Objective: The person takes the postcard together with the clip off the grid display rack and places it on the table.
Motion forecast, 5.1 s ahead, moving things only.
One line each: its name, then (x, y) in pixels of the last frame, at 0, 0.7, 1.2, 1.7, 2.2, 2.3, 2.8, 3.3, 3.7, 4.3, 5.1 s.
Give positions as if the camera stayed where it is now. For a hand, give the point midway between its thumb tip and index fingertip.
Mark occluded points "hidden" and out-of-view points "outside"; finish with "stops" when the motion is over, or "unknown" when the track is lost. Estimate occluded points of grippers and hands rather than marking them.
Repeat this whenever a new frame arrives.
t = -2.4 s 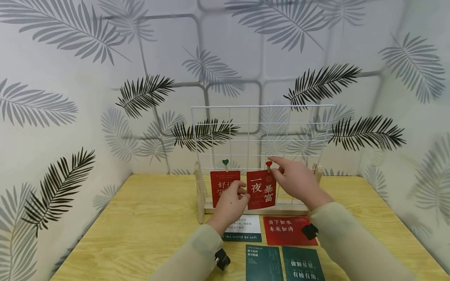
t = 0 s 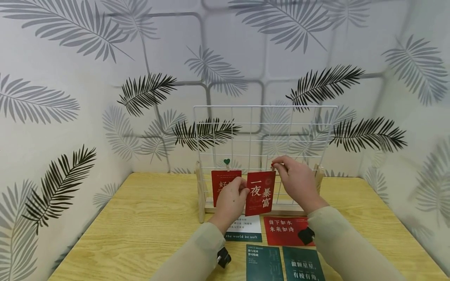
red postcard reading 一夜暴富: (260, 193) (257, 195) (255, 198) (252, 204) (245, 209) (242, 211) (233, 217) (223, 234) (221, 253) (224, 263) (224, 264)
wooden clip with red heart: (273, 167) (275, 171) (277, 174) (282, 177) (292, 184) (295, 187) (308, 198) (323, 213) (333, 220) (338, 235) (342, 243)
left hand: (249, 183) (246, 185) (244, 187) (240, 191) (232, 191) (230, 188) (221, 191) (212, 202) (211, 220) (213, 234) (215, 234)
right hand: (270, 162) (272, 166) (274, 170) (278, 172) (287, 179) (290, 180) (302, 189) (314, 202) (323, 207) (326, 219) (331, 229)

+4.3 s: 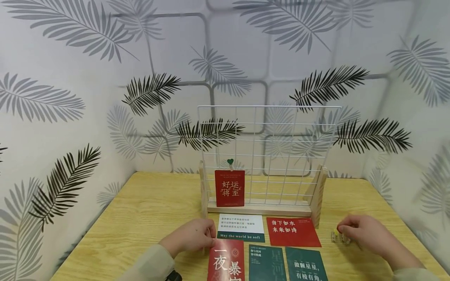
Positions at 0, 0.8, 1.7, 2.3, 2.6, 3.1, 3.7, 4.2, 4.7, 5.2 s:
wooden clip with red heart: (342, 236) (346, 245) (345, 246) (346, 246) (346, 246) (346, 246) hidden hidden hidden hidden
left hand: (216, 233) (218, 234) (220, 231) (222, 216) (221, 208) (220, 199) (220, 191) (221, 187) (219, 184) (220, 181)
right hand: (329, 220) (334, 230) (333, 228) (325, 218) (318, 215) (302, 208) (284, 199) (273, 189) (257, 178) (241, 167)

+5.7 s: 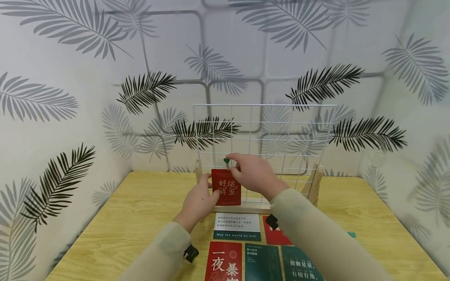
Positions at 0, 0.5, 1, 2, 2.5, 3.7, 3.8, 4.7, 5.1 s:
wooden clip with green heart: (227, 162) (229, 166) (228, 166) hidden hidden (227, 163) (227, 163) (230, 163) (239, 166)

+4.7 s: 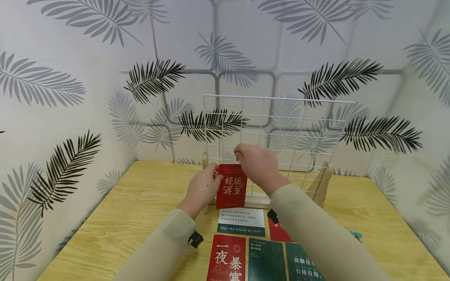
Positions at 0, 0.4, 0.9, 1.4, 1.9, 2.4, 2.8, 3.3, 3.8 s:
red postcard reading 好运将至: (231, 187) (232, 189) (229, 191) (224, 194) (215, 200) (202, 210) (194, 218) (191, 232) (189, 240)
wooden clip with green heart: (238, 158) (247, 161) (257, 166) (273, 173) (290, 187) (313, 204) (333, 211) (349, 227) (357, 247)
left hand: (224, 171) (223, 173) (222, 174) (216, 177) (208, 182) (198, 188) (191, 195) (188, 210) (189, 215)
right hand: (236, 152) (244, 156) (255, 162) (269, 169) (286, 180) (309, 194) (326, 201) (339, 215) (346, 236)

